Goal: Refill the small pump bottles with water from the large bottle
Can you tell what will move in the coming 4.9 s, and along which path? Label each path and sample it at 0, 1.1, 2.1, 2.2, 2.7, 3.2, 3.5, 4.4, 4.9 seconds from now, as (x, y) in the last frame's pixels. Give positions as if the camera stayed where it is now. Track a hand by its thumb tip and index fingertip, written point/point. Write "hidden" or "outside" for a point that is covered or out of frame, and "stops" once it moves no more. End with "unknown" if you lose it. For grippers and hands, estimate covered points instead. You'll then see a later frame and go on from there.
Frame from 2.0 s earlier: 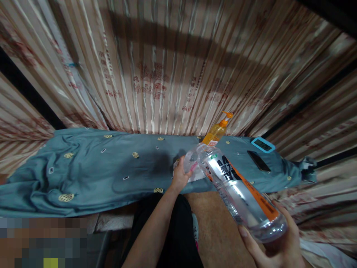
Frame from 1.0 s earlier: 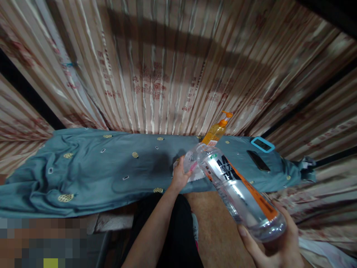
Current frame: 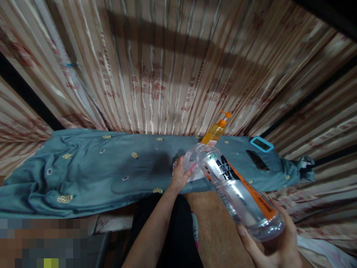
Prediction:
left hand: (194, 170)/(189, 157) (195, 169)/(189, 157) (193, 170)/(189, 156) (193, 170)/(189, 156) (194, 169)/(189, 156) (194, 169)/(189, 156) (194, 170)/(189, 156) (189, 158)/(188, 155) (191, 156)/(189, 152)

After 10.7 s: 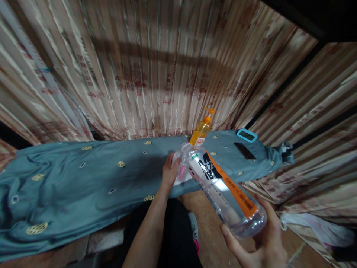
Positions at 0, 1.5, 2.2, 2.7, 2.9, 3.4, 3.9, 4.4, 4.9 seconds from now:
right hand: (224, 219)/(258, 196) (223, 220)/(261, 195) (221, 220)/(261, 196) (222, 221)/(260, 195) (221, 221)/(261, 196) (221, 223)/(257, 197) (219, 224)/(259, 198) (217, 226)/(257, 199) (216, 226)/(257, 200)

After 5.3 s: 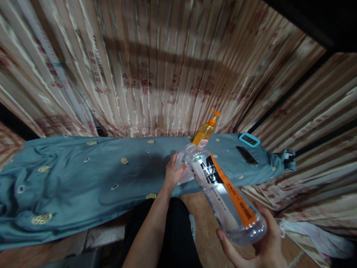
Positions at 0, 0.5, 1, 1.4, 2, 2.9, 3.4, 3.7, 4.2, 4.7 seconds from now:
left hand: (185, 164)/(182, 154) (184, 162)/(182, 155) (183, 160)/(183, 155) (178, 158)/(182, 155) stops

